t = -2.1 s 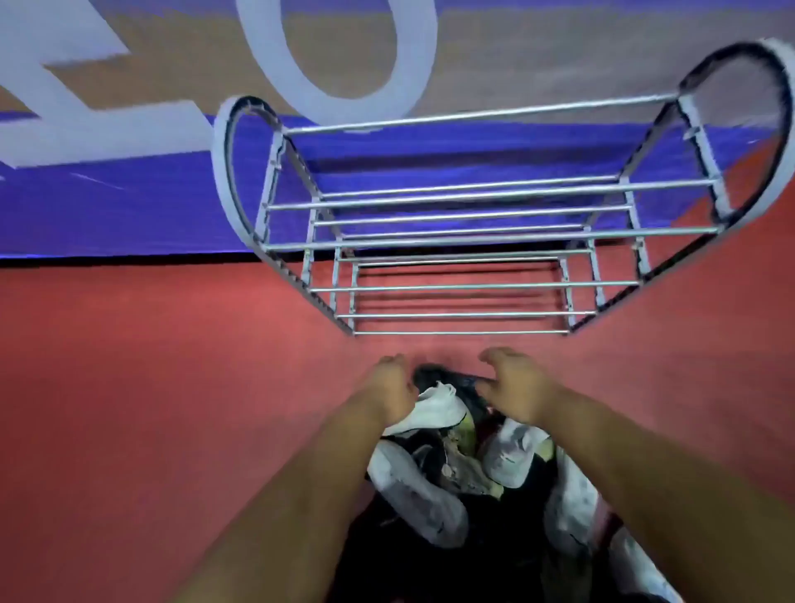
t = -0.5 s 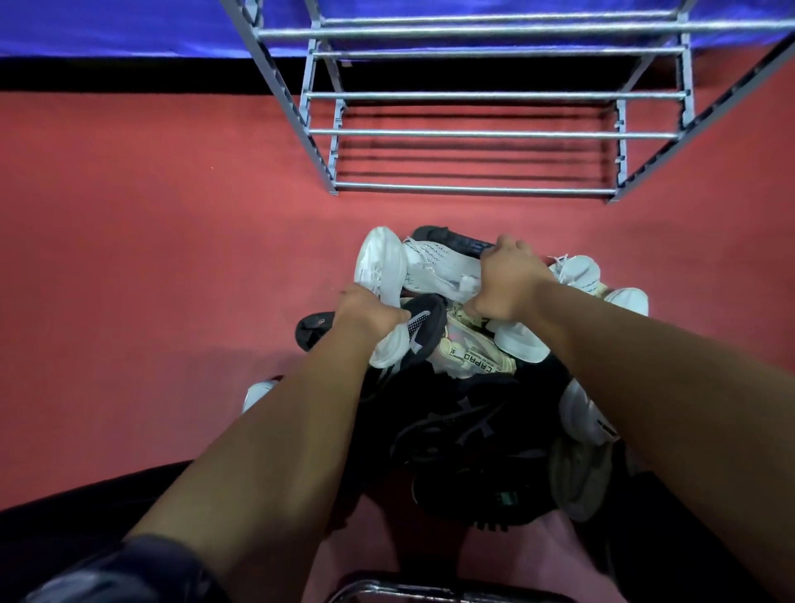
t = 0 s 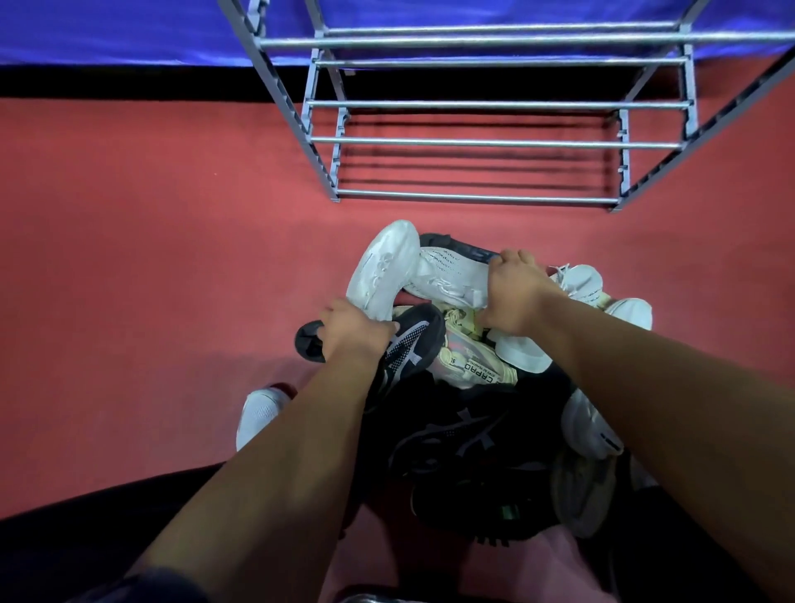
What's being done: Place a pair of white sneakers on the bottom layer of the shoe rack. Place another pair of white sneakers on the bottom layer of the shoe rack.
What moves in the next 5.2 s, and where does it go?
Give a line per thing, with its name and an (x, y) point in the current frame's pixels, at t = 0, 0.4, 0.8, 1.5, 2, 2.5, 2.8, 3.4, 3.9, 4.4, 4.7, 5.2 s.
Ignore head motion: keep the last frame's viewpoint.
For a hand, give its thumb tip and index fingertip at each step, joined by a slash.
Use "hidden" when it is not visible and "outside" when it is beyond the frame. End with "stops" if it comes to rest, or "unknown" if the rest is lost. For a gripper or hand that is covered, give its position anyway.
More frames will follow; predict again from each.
white sneaker with green heel mark: (452, 277) (460, 250) (474, 247) (534, 285) (422, 239) (410, 225) (385, 181) (369, 123) (372, 136) stops
white sneaker with green heel mark: (532, 344) (532, 344) (532, 344) (587, 257) (496, 256) (485, 229) (459, 187) (423, 127) (419, 139) (418, 146) stops
white sneaker with black heel label: (381, 274) (374, 239) (381, 265) (379, 277) stops
white sneaker with black heel label: (594, 416) (594, 416) (594, 416) (594, 416) (594, 416) (594, 416) (594, 416) (594, 416) (594, 416) (594, 416) (594, 416) (610, 387)
left hand: (400, 324)/(346, 311) (373, 293)/(333, 271) (383, 305)/(353, 297) (521, 325)/(489, 278) (428, 289)/(387, 261) (415, 277)/(386, 263) (399, 233)/(369, 231) (376, 163)/(346, 164) (379, 192)/(339, 158) (364, 202)/(348, 174) (381, 248)/(376, 234) (502, 346)/(501, 337)
right hand: (476, 311)/(497, 275) (498, 284)/(505, 226) (484, 284)/(512, 265) (607, 275)/(632, 284) (503, 287)/(526, 281) (482, 290)/(510, 269) (455, 238)/(474, 219) (417, 174)/(432, 191) (409, 192)/(419, 189) (433, 201)/(439, 183) (495, 239)/(498, 227) (609, 353)/(620, 353)

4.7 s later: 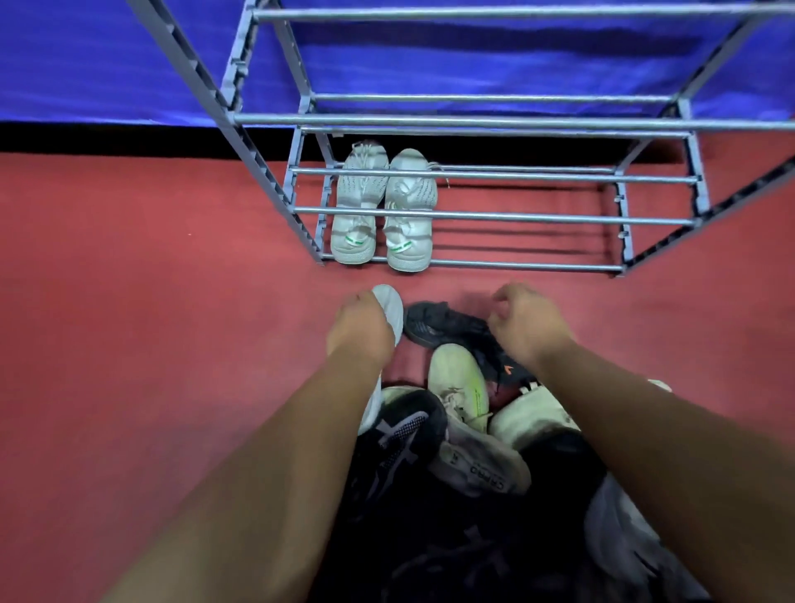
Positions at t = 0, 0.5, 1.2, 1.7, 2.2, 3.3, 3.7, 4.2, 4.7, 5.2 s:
white sneaker with black heel label: (386, 336) (386, 336) (386, 336) (366, 344) (368, 339) (486, 229) (476, 189) (480, 204) (477, 212) (477, 212)
white sneaker with black heel label: (627, 528) (653, 506) (581, 381) (486, 357) (490, 359) (562, 248) (540, 198) (530, 205) (529, 215) (529, 215)
black and white sneaker: (395, 445) (395, 445) (395, 445) (395, 445) (395, 445) (395, 445) (395, 445) (395, 445) (395, 445) (410, 458)
left hand: (371, 323)/(364, 306) (513, 444)/(509, 429) (472, 394)/(484, 394) (388, 398)/(327, 384) (387, 388)/(335, 370) (494, 265)/(438, 237) (489, 226)/(450, 226) (505, 262)/(459, 229) (453, 313)/(445, 294) (434, 418)/(421, 403)
right hand: (497, 315)/(498, 300) (636, 455)/(645, 448) (563, 413)/(607, 383) (483, 396)/(517, 367) (493, 410)/(516, 384) (555, 288)/(579, 271) (527, 242)/(540, 243) (508, 261)/(538, 242) (546, 318)/(556, 293) (478, 452)/(499, 458)

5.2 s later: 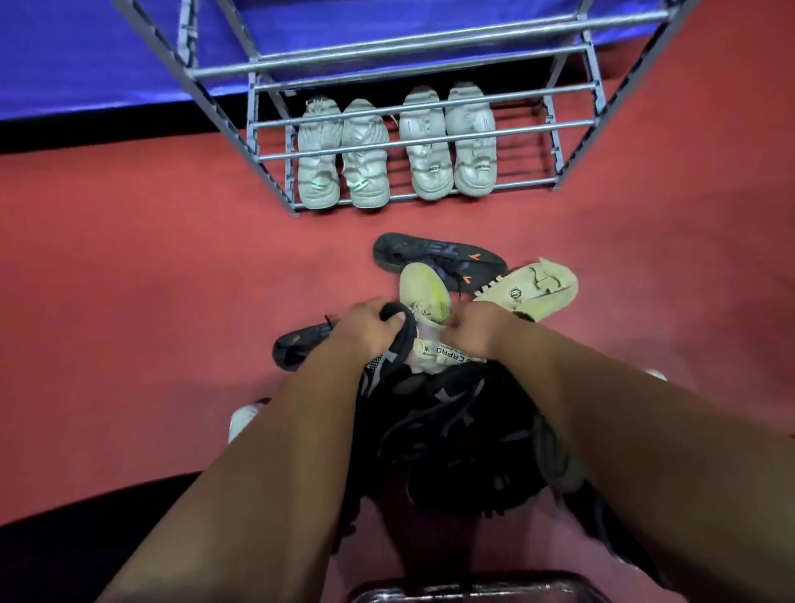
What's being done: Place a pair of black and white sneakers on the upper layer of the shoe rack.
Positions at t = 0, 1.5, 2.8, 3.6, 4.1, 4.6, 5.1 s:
black and white sneaker: (389, 351) (333, 319) (347, 315) (346, 314) (333, 266) (325, 161) (309, 117)
black and white sneaker: (435, 413) (435, 413) (382, 311) (383, 281) (385, 256) (393, 185) (397, 111)
beige CAPRO sneaker with pink-grey pattern: (437, 352) (436, 257) (422, 251) stops
left hand: (402, 312)/(393, 308) (359, 345)/(306, 330) (360, 375)/(314, 330) (363, 373)/(305, 324) (357, 315)/(346, 303) (358, 203)/(327, 200) (336, 145)/(293, 135)
right hand: (440, 334)/(458, 337) (415, 349)/(430, 350) (382, 336)/(397, 303) (383, 341)/(403, 275) (381, 290)/(407, 263) (391, 218)/(412, 190) (388, 151)/(408, 112)

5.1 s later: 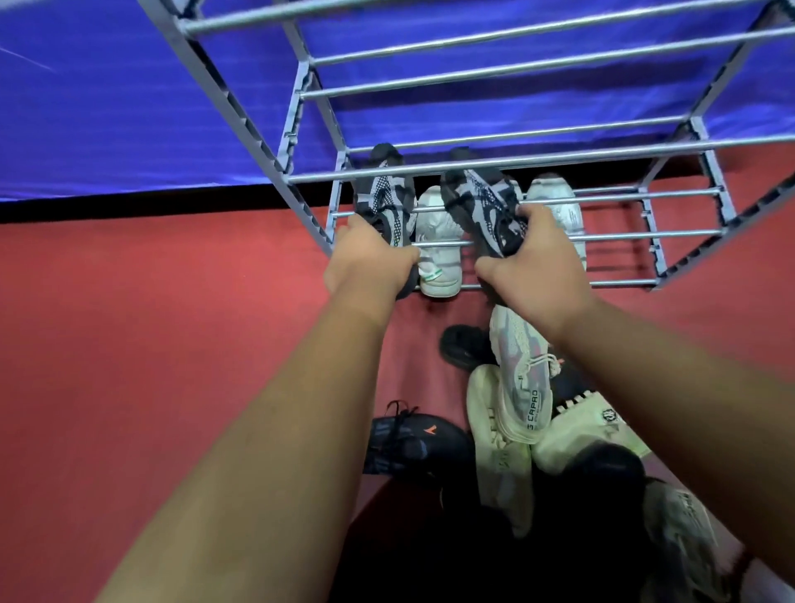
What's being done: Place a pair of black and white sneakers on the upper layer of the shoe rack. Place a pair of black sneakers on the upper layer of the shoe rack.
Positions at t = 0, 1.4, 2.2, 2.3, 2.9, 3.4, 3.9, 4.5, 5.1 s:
black and white sneaker: (484, 214) (442, 215) stops
black sneaker with orange marks: (412, 445) (412, 445) (388, 446) (390, 440) (389, 374) (398, 361) (395, 362) (358, 361) (365, 366)
black sneaker with orange marks: (470, 347) (470, 347) (470, 347) (470, 347) (470, 347) (470, 347) (465, 347) (432, 350) (425, 347)
beige CAPRO sneaker with pink-grey pattern: (522, 370) (522, 370) (522, 370) (522, 370) (504, 358) (610, 418) (626, 396) stops
left hand: (416, 248)/(371, 232) (391, 269)/(344, 253) (352, 427)/(329, 434) (347, 426)/(331, 424) (360, 421)/(369, 439) (400, 396)/(360, 396) (399, 417)/(362, 393) (385, 412)/(345, 402) (392, 424)/(340, 391)
right hand: (479, 264)/(502, 221) (475, 260)/(486, 224) (446, 458)/(438, 414) (449, 450)/(437, 405) (470, 390)/(468, 368) (558, 388)/(573, 376) (460, 368)/(481, 332) (448, 407)/(428, 409) (417, 403)/(455, 344)

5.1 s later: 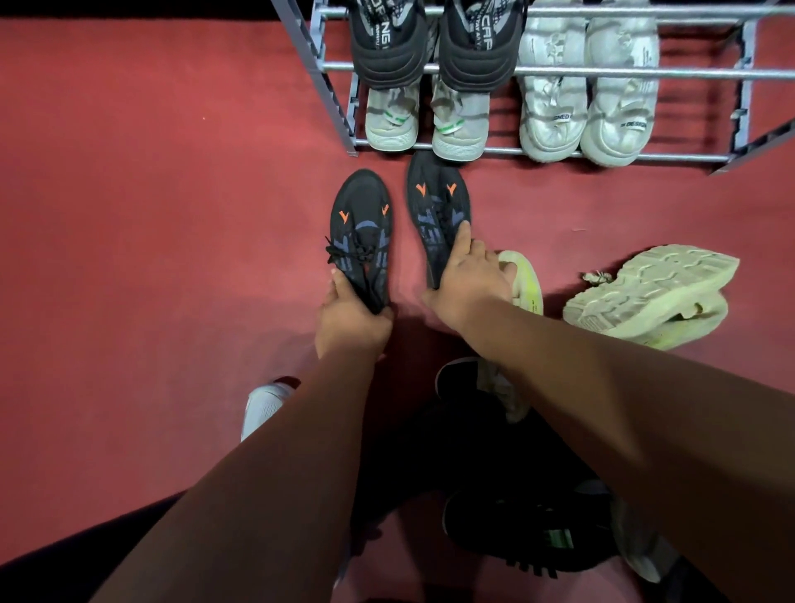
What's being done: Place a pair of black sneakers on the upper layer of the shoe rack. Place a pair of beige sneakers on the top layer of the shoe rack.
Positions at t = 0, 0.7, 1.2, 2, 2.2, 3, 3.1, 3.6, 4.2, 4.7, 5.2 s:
black sneaker with orange marks: (361, 239) (357, 236) (544, 178) outside outside outside outside (623, 1) stops
black sneaker with orange marks: (439, 218) (441, 226) outside outside outside outside outside (748, 5) stops
beige sneaker with neon stripe: (517, 305) (517, 305) (517, 305) (517, 305) (517, 305) (517, 305) (517, 305) (517, 305) (516, 326) (494, 287) (498, 289)
beige CAPRO sneaker with pink-grey pattern: (648, 290) (648, 290) (648, 290) (648, 290) (648, 290) (648, 290) (648, 290) (648, 290) (658, 270) (606, 236) (594, 254)
left hand: (389, 307)/(330, 268) (379, 303)/(358, 296) (507, 323)/(474, 311) (638, 26)/outside (634, 12)/(574, 16) (634, 98)/outside (620, 100)/(581, 8) (588, 224)/(552, 222) (498, 329)/(487, 319) (473, 295)/(470, 284) (472, 314)/(468, 315)
right hand: (419, 287)/(470, 221) (453, 292)/(480, 230) outside (776, 2)/outside (727, 31)/(785, 13) (698, 90)/(791, 6) (719, 97)/outside (742, 192)/(738, 206) (615, 289)/(649, 298) (559, 280)/(600, 256) (546, 298)/(607, 286)

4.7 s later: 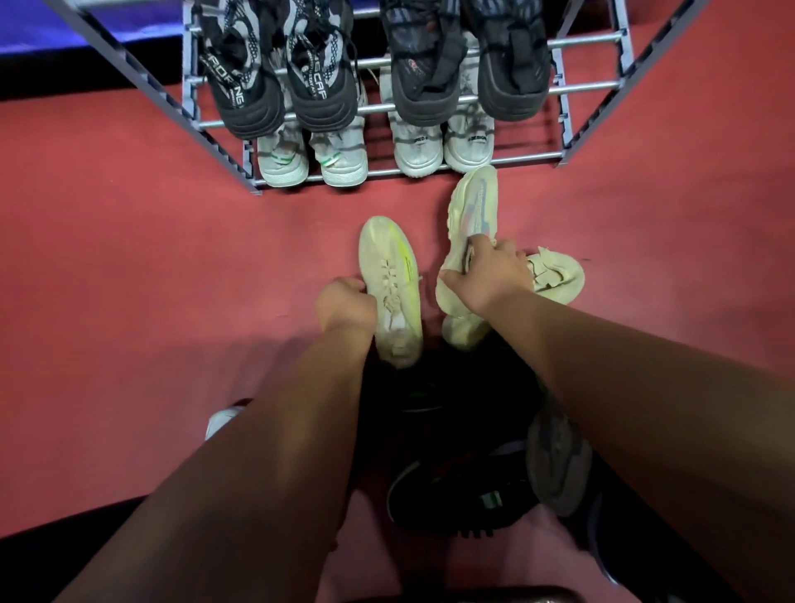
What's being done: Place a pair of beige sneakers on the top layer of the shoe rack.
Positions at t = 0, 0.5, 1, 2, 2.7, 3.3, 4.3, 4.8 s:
beige sneaker with neon stripe: (390, 288) (396, 289) (355, 242) (356, 255) (352, 252) (349, 251) (351, 236) (365, 226)
beige sneaker with neon stripe: (540, 283) (540, 283) (504, 301) (546, 268) (348, 268) (291, 256) (283, 247) (241, 296)
beige CAPRO sneaker with pink-grey pattern: (470, 230) (465, 246) (454, 261) (450, 235) (442, 243) stops
left hand: (373, 298)/(371, 290) (379, 315)/(376, 317) (395, 277)/(381, 277) (425, 285)/(424, 303) (332, 271)/(335, 285) (338, 308)/(288, 300) (316, 294)/(288, 293) (255, 320)/(244, 311)
right hand: (442, 273)/(475, 247) (435, 290)/(487, 271) (532, 296)/(523, 265) (582, 243)/(584, 255) (390, 272)/(386, 288) (348, 315)/(383, 274) (361, 285)/(389, 235) (376, 252)/(429, 231)

